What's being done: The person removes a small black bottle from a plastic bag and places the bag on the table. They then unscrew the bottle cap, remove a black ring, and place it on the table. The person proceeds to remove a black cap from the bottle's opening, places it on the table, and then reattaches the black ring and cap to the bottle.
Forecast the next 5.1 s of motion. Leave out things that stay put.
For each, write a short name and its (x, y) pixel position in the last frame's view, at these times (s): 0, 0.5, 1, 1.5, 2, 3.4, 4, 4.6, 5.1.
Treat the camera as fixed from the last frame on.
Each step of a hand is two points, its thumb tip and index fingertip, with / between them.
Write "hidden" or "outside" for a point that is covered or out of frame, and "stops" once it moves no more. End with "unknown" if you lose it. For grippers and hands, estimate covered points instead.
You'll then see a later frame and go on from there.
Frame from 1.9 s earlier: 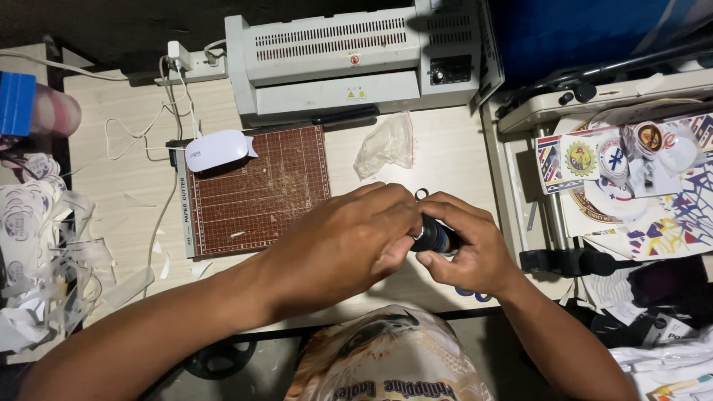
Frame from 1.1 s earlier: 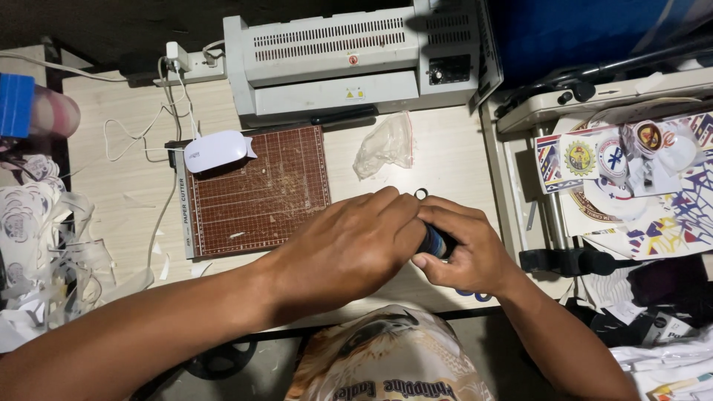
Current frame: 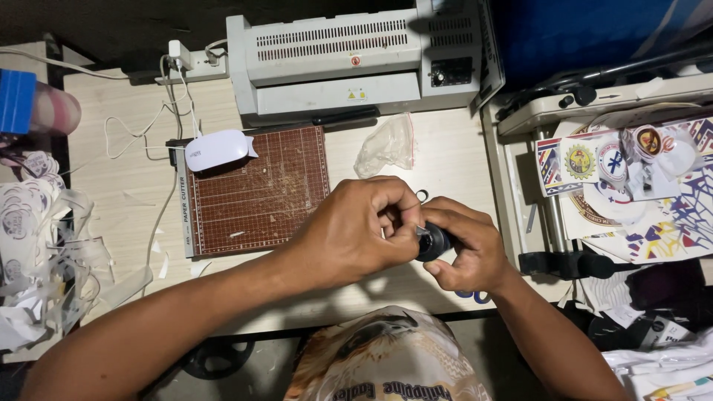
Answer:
small black bottle: (432, 242) (434, 247) (437, 250) (437, 243) (448, 240) (430, 246) (427, 243) (427, 251) (430, 261)
left hand: (407, 242)/(403, 239) (411, 251)/(408, 251) (426, 240)/(429, 237) (427, 241)/(415, 242) (423, 255)/(420, 244) (405, 262)/(410, 249) (399, 270)/(406, 241) (403, 263)/(401, 252) (409, 267)/(403, 262)
right hand: (423, 263)/(416, 218) (432, 274)/(415, 218) (430, 273)/(416, 211) (426, 266)/(424, 215) (438, 264)/(438, 212) (423, 270)/(419, 221) (414, 264)/(416, 219) (423, 274)/(412, 227) (436, 284)/(414, 238)

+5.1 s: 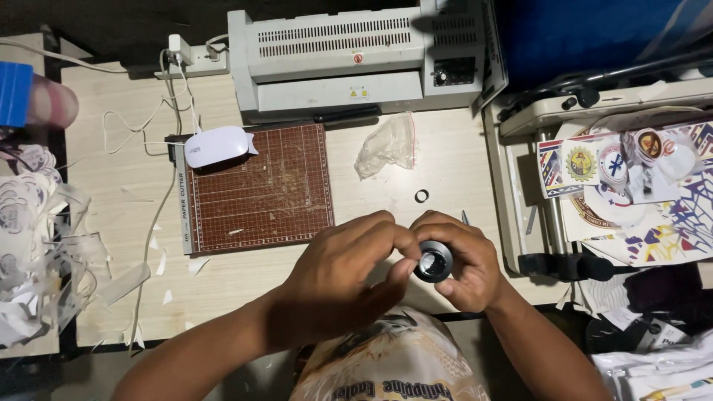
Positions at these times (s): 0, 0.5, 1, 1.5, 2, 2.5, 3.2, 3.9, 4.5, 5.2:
left hand: (412, 266)/(406, 261) (351, 243)/(341, 263) (381, 272)/(380, 261) (403, 279)/(390, 266) (398, 272)/(394, 265) (392, 286)/(396, 256) (394, 266)/(385, 258) (419, 275)/(409, 257) (399, 258)/(395, 259) (353, 262)/(361, 252)
right hand: (438, 284)/(417, 238) (439, 284)/(419, 238) (426, 285)/(414, 239) (414, 282)/(409, 240) (418, 282)/(411, 238) (414, 276)/(410, 233) (420, 280)/(410, 240) (433, 275)/(414, 234) (446, 288)/(411, 257) (438, 283)/(413, 247)

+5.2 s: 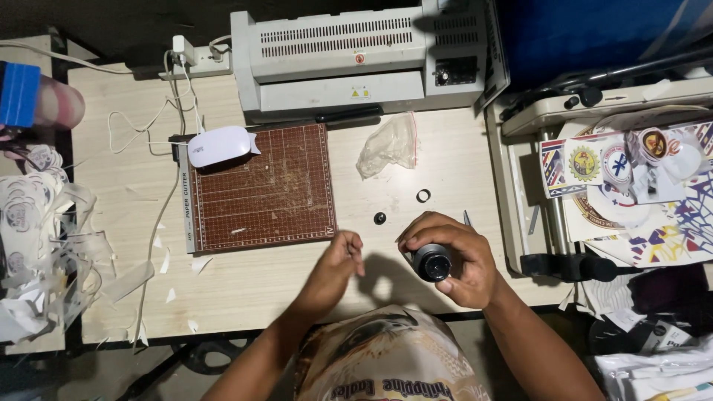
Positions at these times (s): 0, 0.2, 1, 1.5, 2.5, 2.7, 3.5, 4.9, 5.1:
small black bottle: (430, 262) (429, 260) (450, 243) (436, 247) (410, 244) (408, 246) (425, 253) (431, 253) (432, 251)
left hand: (354, 260)/(361, 251) (354, 260)/(364, 256) (352, 250)/(359, 254) (359, 251)/(357, 247) (82, 250)/(82, 240) (166, 228)/(152, 218) (412, 284)/(411, 256) (415, 273)/(415, 253) (418, 268)/(415, 263)
right hand: (437, 281)/(412, 246) (434, 279)/(409, 244) (458, 259)/(443, 223) (442, 264)/(428, 228) (406, 266)/(404, 226) (405, 267)/(404, 228) (407, 265)/(425, 230) (409, 271)/(424, 227) (409, 273)/(427, 226)

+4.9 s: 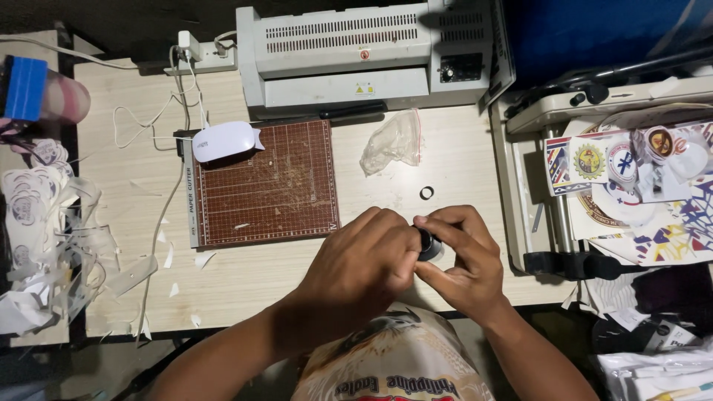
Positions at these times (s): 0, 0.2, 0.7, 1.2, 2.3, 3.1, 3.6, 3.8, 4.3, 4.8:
left hand: (412, 263)/(411, 243) (414, 258)/(411, 253) (411, 268)/(415, 236) (406, 258)/(406, 238) (417, 273)/(424, 241) (411, 261)/(408, 249) (412, 259)/(416, 235) (420, 257)/(405, 237) (416, 254)/(401, 260) (397, 239)/(376, 246)
right hand: (407, 263)/(421, 219) (407, 265)/(424, 218) (412, 258)/(422, 218) (410, 259)/(420, 215) (414, 269)/(424, 224) (414, 263)/(418, 221) (412, 265)/(418, 221) (413, 267)/(418, 223) (412, 276)/(421, 231) (413, 280)/(424, 234)

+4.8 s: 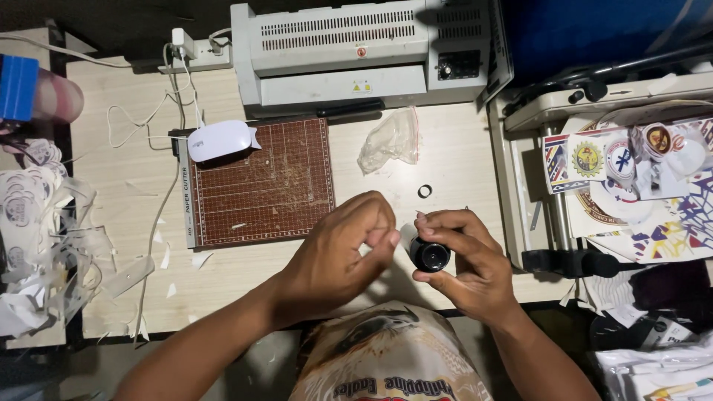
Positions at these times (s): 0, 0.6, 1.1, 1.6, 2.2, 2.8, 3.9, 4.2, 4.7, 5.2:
small black bottle: (430, 253) (417, 248) (419, 244) (417, 243) (419, 250) (421, 245) (425, 231) (426, 230) (433, 230) (432, 233)
left hand: (397, 240)/(376, 247) (408, 258)/(411, 243) (413, 254)/(414, 243) (410, 252)/(412, 239) (412, 258)/(409, 246) (412, 249)/(408, 241) (410, 235)/(407, 225) (417, 241)/(411, 227) (420, 243)/(414, 240) (419, 232)/(416, 228)
right hand: (414, 280)/(424, 235) (408, 272)/(427, 229) (401, 260)/(408, 216) (396, 258)/(406, 222) (390, 260)/(409, 234) (392, 250)/(411, 228) (399, 232)/(420, 213) stops

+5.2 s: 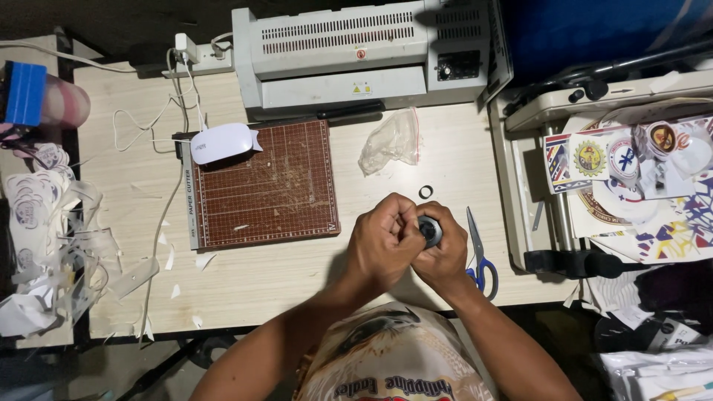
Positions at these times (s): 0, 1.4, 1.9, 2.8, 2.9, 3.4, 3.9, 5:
small black bottle: (429, 232) (422, 234) (418, 236) (430, 234) (431, 234) (425, 224) (396, 213) (392, 224)
left hand: (416, 231)/(412, 227) (399, 247)/(395, 252) (396, 236)/(390, 228) (421, 248)/(404, 248) (420, 243)/(402, 247) (392, 246)/(396, 198) (396, 229)/(395, 192) (410, 218)/(399, 207)
right hand: (398, 230)/(417, 211) (394, 233)/(412, 214) (397, 240)/(411, 219) (404, 231)/(422, 218) (404, 232)/(422, 219) (413, 236)/(415, 208) (409, 222)/(409, 203) (396, 230)/(402, 218)

